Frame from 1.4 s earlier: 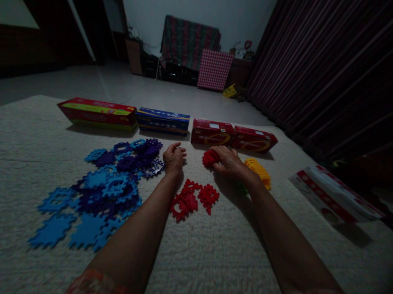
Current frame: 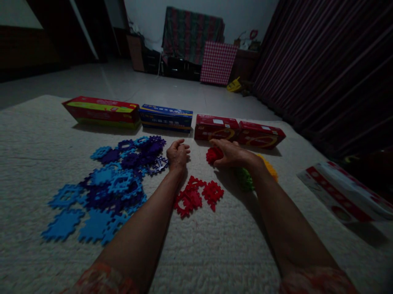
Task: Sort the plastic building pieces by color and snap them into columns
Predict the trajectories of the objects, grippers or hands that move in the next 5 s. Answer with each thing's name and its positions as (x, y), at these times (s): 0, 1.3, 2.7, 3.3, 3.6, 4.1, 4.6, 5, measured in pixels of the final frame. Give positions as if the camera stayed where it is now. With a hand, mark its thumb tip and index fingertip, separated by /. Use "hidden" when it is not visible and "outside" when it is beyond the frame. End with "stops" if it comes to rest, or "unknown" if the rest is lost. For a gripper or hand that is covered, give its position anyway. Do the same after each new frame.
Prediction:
red square piece with cutout: (212, 192) (212, 192) (212, 190) (221, 174) (221, 176) (220, 176) (219, 166) (215, 164)
right hand: (214, 162)/(208, 144) (217, 168)/(210, 153) (211, 202)/(214, 190) (218, 181)/(220, 173) (225, 173)/(225, 176) (225, 171)/(224, 176) (225, 164)/(221, 164) (223, 164)/(219, 162)

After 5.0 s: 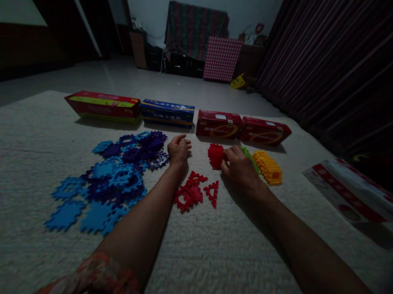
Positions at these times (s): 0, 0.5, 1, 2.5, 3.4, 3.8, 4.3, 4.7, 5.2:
red square frame piece: (184, 199) (184, 199) (184, 199) (218, 164) (218, 159) (218, 159) (218, 159) hidden hidden
red solid square piece: (193, 194) (193, 194) (193, 194) (193, 194) (195, 186) (196, 183) (200, 178) (217, 162) (217, 161)
right hand: (225, 160)/(221, 158) (204, 190)/(200, 192) (192, 203)/(190, 206) (217, 169)/(213, 169) unknown

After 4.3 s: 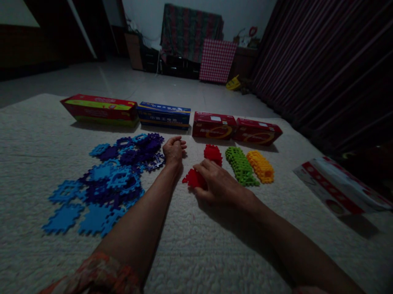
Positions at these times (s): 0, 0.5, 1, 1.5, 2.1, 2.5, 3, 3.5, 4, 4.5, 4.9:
red solid square piece: (196, 178) (213, 162) (213, 161) (213, 161) (213, 161) (213, 161) (213, 161) (213, 161) hidden hidden hidden
red triangle piece: (208, 192) (208, 192) (208, 192) (207, 190) (209, 177) (213, 177) (214, 175) (214, 170) stops
red triangle piece: (187, 179) (187, 179) (187, 179) (192, 181) (198, 183) (203, 186) (203, 185) (202, 181) (204, 182) (207, 176) (207, 175)
right hand: (200, 185)/(195, 174) (215, 170)/(211, 161) (214, 172)/(210, 173) (206, 196)/(205, 183) (210, 179)/(205, 170) (216, 176)/(211, 166) (221, 177)/(216, 165) (221, 171)/(215, 164) (221, 171)/(215, 164) (206, 176)/(203, 169) (205, 172)/(206, 166)

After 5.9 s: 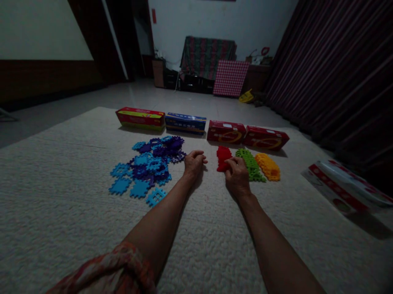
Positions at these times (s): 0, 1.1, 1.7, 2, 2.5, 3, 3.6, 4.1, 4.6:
light blue square frame piece: hidden hidden (166, 140) (165, 139) (190, 161) (188, 160) (196, 162) (197, 166) (193, 167)
light blue square piece: (139, 146) (139, 146) (139, 146) (139, 146) (139, 146) (142, 145) (183, 159) (194, 165) (190, 167)
left hand: (204, 157)/(203, 152) (177, 148)/(181, 143) (165, 146)/(171, 143) (165, 145)/(172, 141) (183, 154)/(189, 150) (142, 148)/(143, 143) (184, 162)/(189, 155) (191, 170)/(200, 159) (138, 162)/(145, 155)
right hand: (229, 169)/(223, 163) (204, 172)/(199, 172) (201, 172)/(197, 173) (201, 172)/(197, 173) (204, 169)/(199, 160) (195, 174)/(189, 170) (200, 171)/(197, 170) (203, 170)/(198, 166) (176, 183)/(171, 181)

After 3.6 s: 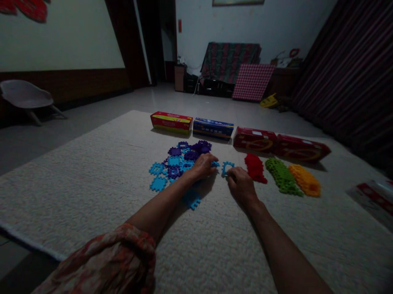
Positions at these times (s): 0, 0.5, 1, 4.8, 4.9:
light blue square piece: (214, 164) (226, 171) (224, 173) hidden hidden
left hand: (213, 167)/(218, 161) (221, 175)/(230, 165) (172, 163)/(178, 157) (164, 179)/(167, 176) (165, 178)/(168, 176)
right hand: (230, 177)/(226, 176) (233, 177)/(227, 172) (209, 187)/(205, 184) (167, 195)/(165, 196) (168, 194)/(166, 195)

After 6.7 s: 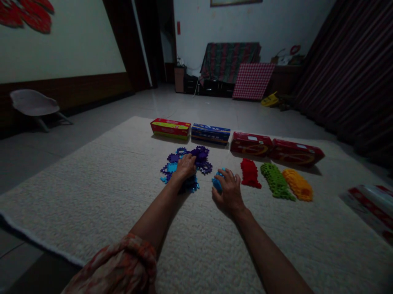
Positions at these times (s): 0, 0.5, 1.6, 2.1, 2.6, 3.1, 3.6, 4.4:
bunch of light blue pieces: (172, 168) hidden (179, 161) (178, 164) (178, 164) (182, 158) (208, 167) (224, 179)
left hand: (193, 164)/(197, 159) (185, 156)/(189, 153) (182, 154)/(184, 147) (181, 159)/(187, 152) (183, 158)/(187, 155) (184, 153)/(186, 149) (202, 165)/(208, 155) (217, 181)/(225, 169)
right hand: (215, 188)/(214, 178) (215, 187)/(213, 180) (215, 187)/(212, 181) (215, 187)/(212, 182) (215, 186)/(212, 182) (216, 186)/(212, 182) (220, 187)/(223, 171) (228, 194)/(227, 173)

